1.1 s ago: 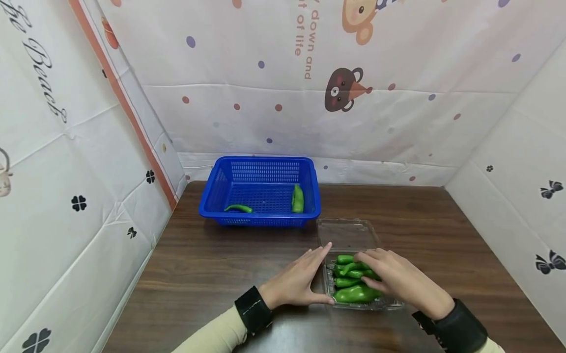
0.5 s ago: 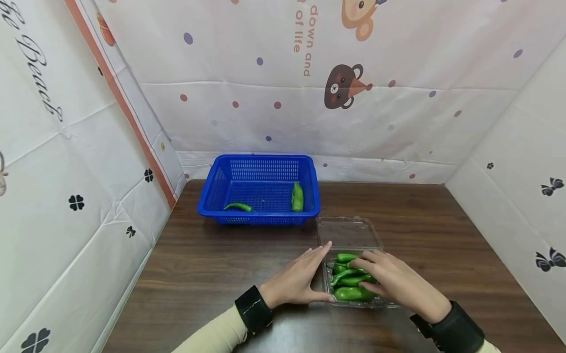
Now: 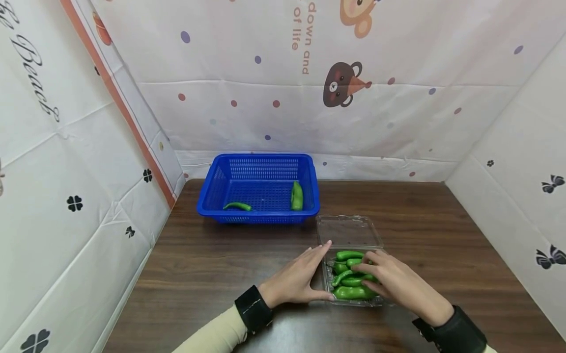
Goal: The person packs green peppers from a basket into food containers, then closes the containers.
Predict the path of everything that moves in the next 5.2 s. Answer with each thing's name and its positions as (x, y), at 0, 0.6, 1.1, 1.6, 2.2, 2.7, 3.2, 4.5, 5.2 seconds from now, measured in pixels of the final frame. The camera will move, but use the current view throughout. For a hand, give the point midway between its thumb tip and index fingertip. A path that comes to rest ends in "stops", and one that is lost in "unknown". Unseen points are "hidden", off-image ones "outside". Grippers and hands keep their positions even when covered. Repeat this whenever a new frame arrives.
right hand: (361, 282) (361, 282) (360, 281) (351, 267) (319, 231) (295, 210) (277, 199) (244, 200) (239, 210)

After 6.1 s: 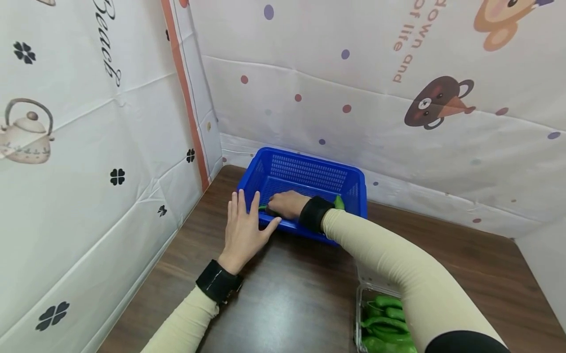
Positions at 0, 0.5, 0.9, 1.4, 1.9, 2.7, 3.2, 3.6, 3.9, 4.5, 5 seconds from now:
pair of thin green peppers: (270, 210) (270, 210) (273, 209) (282, 206) (296, 206) (347, 219) (372, 239) (391, 261) (402, 278) (416, 310) (419, 326)
left hand: (269, 206) (269, 207) (270, 206) (271, 206) (279, 210) (315, 242) (338, 263) (363, 290) (377, 307) (391, 332) (389, 334)
right hand: (274, 215) (275, 215) (280, 216) (294, 215) (306, 216) (358, 233) (382, 254) (405, 280) (416, 300) (431, 332) (436, 345)

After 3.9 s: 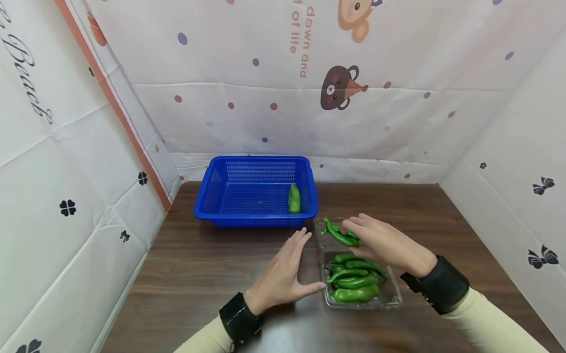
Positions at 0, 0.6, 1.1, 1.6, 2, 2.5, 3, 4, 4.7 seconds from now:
pair of thin green peppers: (341, 235) (357, 258) (364, 271) (363, 281) (359, 288) (359, 288) stops
left hand: (321, 261) (336, 277) stops
right hand: (349, 247) (365, 268) (372, 279) (375, 288) (374, 290) (373, 290) (360, 266) (289, 183) (285, 190)

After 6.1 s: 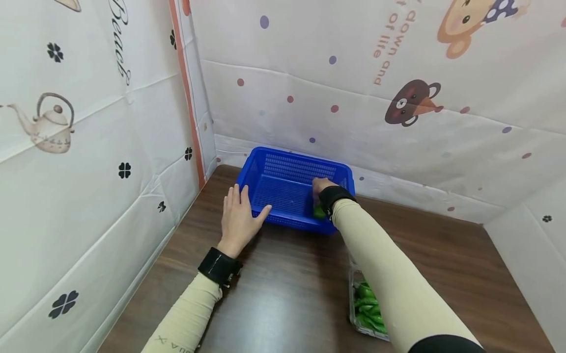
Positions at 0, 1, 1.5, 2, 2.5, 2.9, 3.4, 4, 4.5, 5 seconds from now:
thick light green pepper: (319, 207) (309, 200) (309, 191) (316, 184) (333, 189) (358, 202) (381, 226) (395, 254) (399, 270) (397, 285)
left hand: (258, 196) (257, 195) (257, 195) (259, 194) (290, 202) (320, 217) (346, 242) (368, 273) stops
right hand: (317, 195) (313, 198) (314, 191) (318, 184) (338, 191) (363, 207) (386, 231) (402, 260) (405, 278) (405, 293)

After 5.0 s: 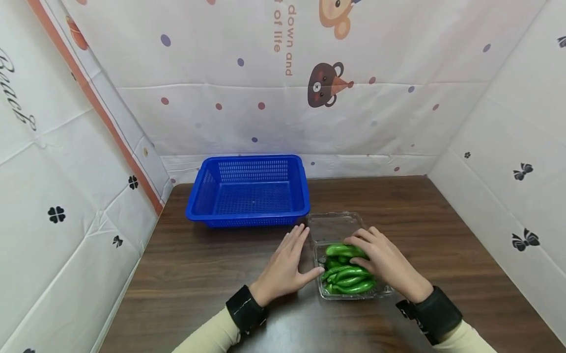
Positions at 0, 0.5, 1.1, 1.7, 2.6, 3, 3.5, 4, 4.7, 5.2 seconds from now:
clear plastic clamshell container: (348, 261) (348, 261) (348, 261) (349, 260) (350, 258) (351, 267) (352, 271) stops
thick light green pepper: (347, 252) (348, 260) (350, 262) (358, 264) stops
left hand: (318, 250) (318, 249) (316, 243) (317, 237) (322, 237) (321, 240) (332, 258) (333, 271) (327, 275) (327, 275)
right hand: (351, 257) (355, 267) (359, 267) (380, 231) (382, 238) (385, 247) (389, 251) (396, 271) (392, 282) (392, 283)

